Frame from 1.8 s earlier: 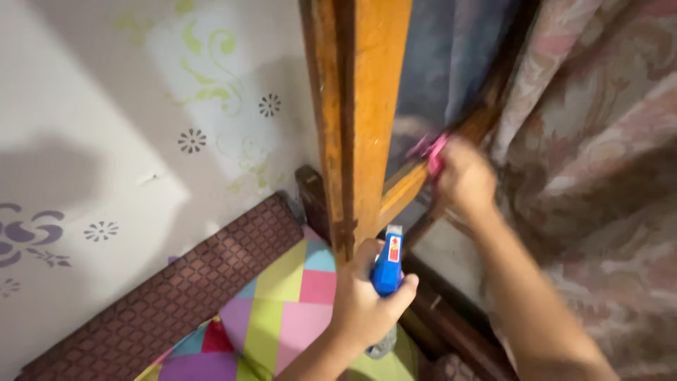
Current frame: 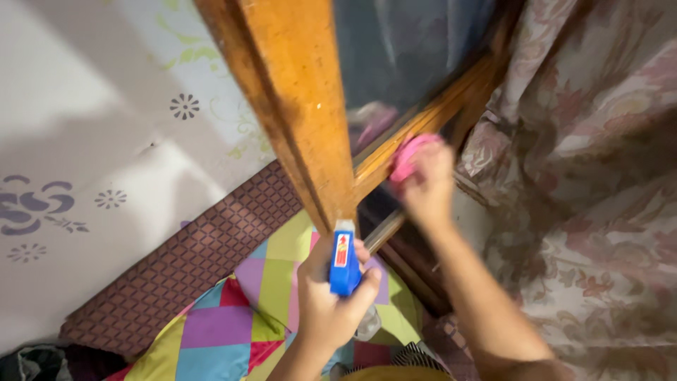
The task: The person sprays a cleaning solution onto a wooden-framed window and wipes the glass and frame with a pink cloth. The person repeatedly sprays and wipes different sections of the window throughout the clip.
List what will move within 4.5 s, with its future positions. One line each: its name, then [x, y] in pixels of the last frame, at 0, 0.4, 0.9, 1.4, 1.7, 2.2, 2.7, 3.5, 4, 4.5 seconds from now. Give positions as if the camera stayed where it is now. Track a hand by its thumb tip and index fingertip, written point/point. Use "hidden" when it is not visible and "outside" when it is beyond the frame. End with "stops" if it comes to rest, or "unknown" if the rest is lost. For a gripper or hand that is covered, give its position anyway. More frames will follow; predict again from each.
clear spray bottle with blue head: [350, 280] [362, 278] [332, 275] [320, 282] [334, 285] [358, 289] [383, 281] [368, 272] [363, 266] [358, 261]
pink cloth: [413, 159] [400, 207] [375, 164] [356, 223] [393, 182] [421, 137] [448, 106] [385, 105] outside outside
left hand: [375, 270]/[360, 246] [385, 264]/[375, 238] [353, 266]/[348, 241] [344, 277]/[336, 254] [358, 277]/[348, 254] [383, 286]/[375, 266] [403, 276]/[395, 259] [383, 283]/[377, 271] unknown
right hand: [410, 168]/[414, 160] [406, 218]/[413, 181] [383, 170]/[392, 154] [353, 244]/[343, 231] [393, 190]/[403, 175] [422, 152]/[423, 142] [447, 115]/[444, 99] [386, 132]/[384, 97] outside outside

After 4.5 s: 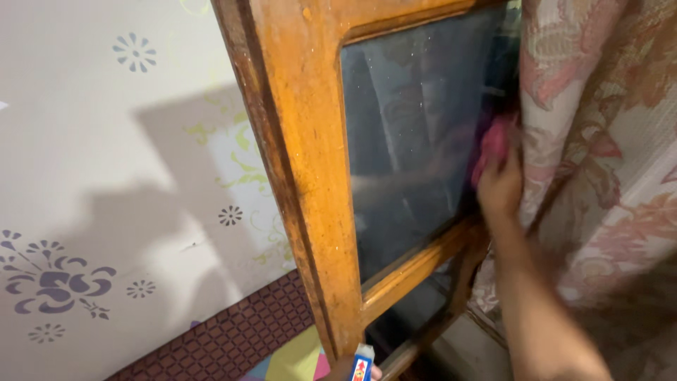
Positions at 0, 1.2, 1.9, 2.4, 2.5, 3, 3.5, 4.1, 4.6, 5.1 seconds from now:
clear spray bottle with blue head: [362, 366] [365, 380] outside outside outside outside [416, 228] [451, 272] [435, 247] outside
pink cloth: [494, 145] [454, 105] [493, 68] [416, 80] [381, 62] [391, 275] [511, 281] [517, 270] [531, 259] [479, 145]
left hand: [377, 372]/[377, 372] outside outside/[371, 368] outside outside [395, 372]/[378, 335] [482, 175]/[435, 166] [527, 232]/[485, 220] [501, 197]/[462, 201] outside/[480, 375]
right hand: [495, 146]/[509, 128] [461, 124]/[467, 102] [489, 72]/[513, 44] [415, 83]/[437, 37] [390, 90]/[397, 42] [395, 300]/[384, 286] [518, 286]/[523, 264] [522, 279]/[532, 256] [529, 264]/[550, 242] [482, 153]/[504, 131]

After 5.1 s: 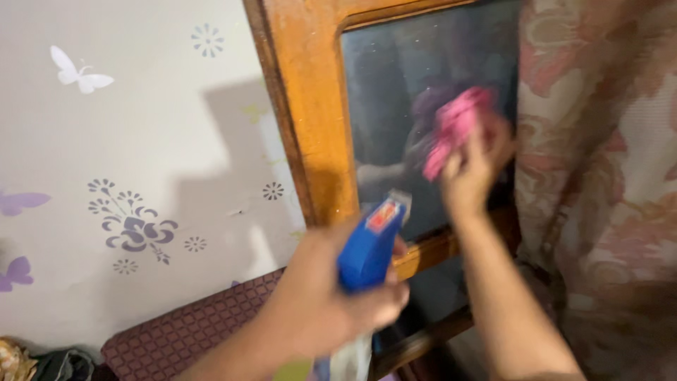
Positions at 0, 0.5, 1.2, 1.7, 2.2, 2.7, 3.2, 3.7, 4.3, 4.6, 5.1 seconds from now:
clear spray bottle with blue head: [362, 280] [327, 304] [309, 139] [317, 138] [321, 134] [324, 134] [303, 120] [315, 130] [308, 132] [302, 131] [322, 132]
pink cloth: [457, 127] [456, 78] [519, 56] [510, 39] [532, 73] [541, 131] [522, 176] [397, 184] [501, 21] [549, 49] [530, 133]
left hand: [398, 290]/[392, 261] [358, 325]/[359, 293] [339, 129]/[344, 102] [341, 152]/[339, 112] [342, 154]/[329, 115] [345, 161]/[337, 122] [318, 149]/[330, 81] [337, 152]/[341, 113] [324, 170]/[348, 114] [316, 164]/[346, 109] [339, 159]/[345, 115]
right hand: [460, 134]/[477, 114] [461, 102]/[465, 71] [510, 56]/[526, 32] [501, 70]/[520, 25] [514, 94]/[545, 65] [522, 151]/[538, 130] [510, 180]/[521, 174] [387, 195]/[384, 183] [499, 61]/[497, 12] [565, 28]/[570, 15] [524, 142]/[534, 127]

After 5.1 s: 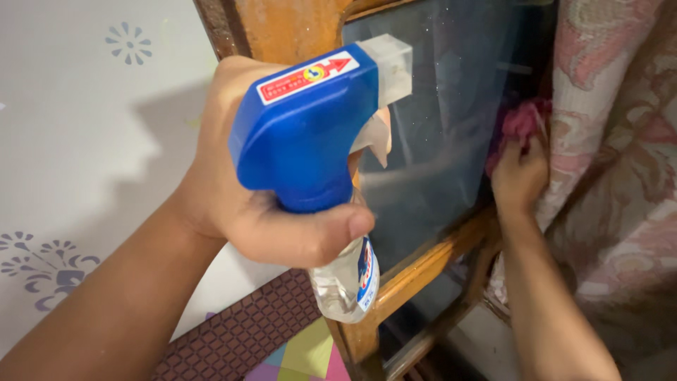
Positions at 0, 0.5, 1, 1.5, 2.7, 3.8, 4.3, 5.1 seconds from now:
clear spray bottle with blue head: [323, 185] [334, 206] [317, 207] [328, 207] [324, 187] [321, 187] [341, 172] [339, 187]
pink cloth: [521, 129] [480, 73] [411, 93] [545, 36] [397, 219] [510, 174] [415, 214] [566, 19]
left hand: [352, 223]/[350, 158] [359, 240]/[345, 181] [353, 246]/[349, 178] [360, 242]/[357, 176] [356, 235]/[349, 156] [353, 230]/[346, 153] [376, 217]/[381, 139] [369, 234]/[383, 150]
right hand: [516, 139]/[525, 121] [466, 107]/[464, 72] [394, 152]/[391, 109] [539, 67]/[561, 19] [387, 242]/[377, 224] [502, 182]/[529, 152] [407, 238]/[398, 218] [563, 30]/outside

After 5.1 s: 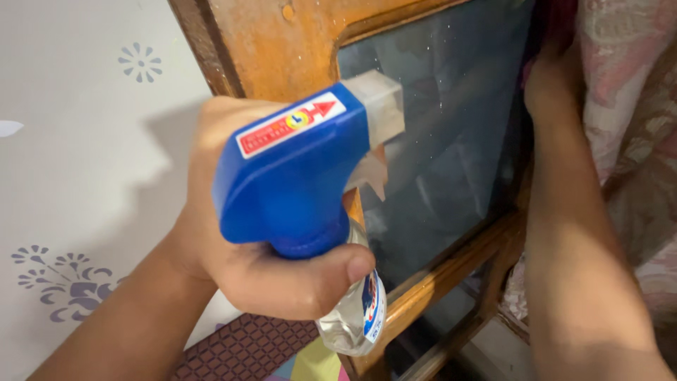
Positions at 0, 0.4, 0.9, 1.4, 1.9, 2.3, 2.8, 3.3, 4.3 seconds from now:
clear spray bottle with blue head: [317, 217] [318, 201] [337, 207] [338, 221] [326, 206] [323, 193] [307, 183] [323, 180] [346, 205]
pink cloth: [552, 32] [517, 156] [522, 118] [478, 89] [434, 71] [425, 143] [499, 191] [420, 186] [461, 53]
left hand: [347, 261]/[358, 180] [354, 245]/[356, 170] [368, 249]/[355, 188] [371, 259]/[349, 205] [361, 247]/[361, 182] [366, 231]/[346, 173] [353, 236]/[362, 159] [368, 224]/[356, 176] [379, 248]/[382, 179]
right hand: [550, 43]/[580, 9] [502, 166]/[527, 141] [508, 141]/[526, 114] [465, 120]/[493, 89] [413, 138]/[408, 84] [406, 195]/[391, 170] [491, 215]/[494, 188] [418, 219]/[403, 194] [449, 120]/[454, 77]

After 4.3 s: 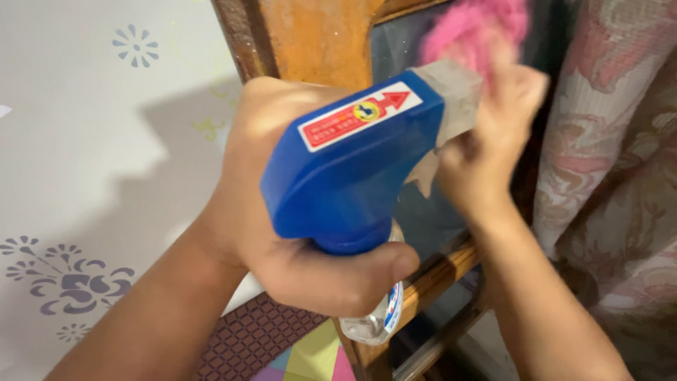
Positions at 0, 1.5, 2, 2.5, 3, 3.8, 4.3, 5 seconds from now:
clear spray bottle with blue head: [354, 210] [317, 205] [338, 167] [337, 181] [303, 200] [302, 175] [224, 187] [282, 192]
pink cloth: [476, 34] [553, 60] [460, 211] [511, 116] [479, 65] [414, 186] [478, 202] [525, 79]
left hand: [392, 258]/[396, 180] [367, 262]/[358, 182] [378, 211]/[369, 138] [372, 223]/[345, 155] [339, 247]/[322, 165] [332, 218]/[317, 174] [292, 227]/[260, 206] [338, 226]/[324, 174]
right hand: [458, 108]/[469, 60] [549, 90]/[574, 55] [455, 223]/[461, 207] [492, 134]/[526, 87] [466, 110]/[481, 52] [405, 238]/[388, 239] [480, 220]/[479, 215] [531, 115]/[528, 108]

